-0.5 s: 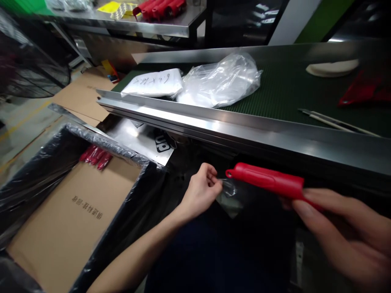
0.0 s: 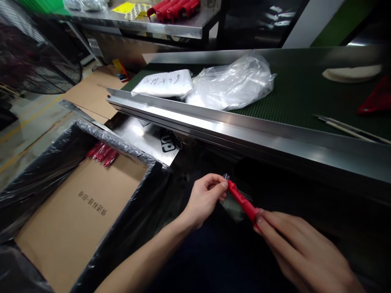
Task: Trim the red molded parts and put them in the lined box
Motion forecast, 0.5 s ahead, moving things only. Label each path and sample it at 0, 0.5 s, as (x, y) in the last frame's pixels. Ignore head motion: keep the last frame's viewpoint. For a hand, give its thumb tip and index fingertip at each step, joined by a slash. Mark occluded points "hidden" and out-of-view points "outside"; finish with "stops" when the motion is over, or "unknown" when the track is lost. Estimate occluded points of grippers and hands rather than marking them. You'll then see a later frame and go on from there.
red molded plastic handle: (246, 204) (240, 191)
small clear plastic bag: (232, 200) (216, 183)
left hand: (229, 182)/(229, 187) (219, 191)/(222, 193)
right hand: (276, 240)/(255, 224) (253, 210)/(252, 202)

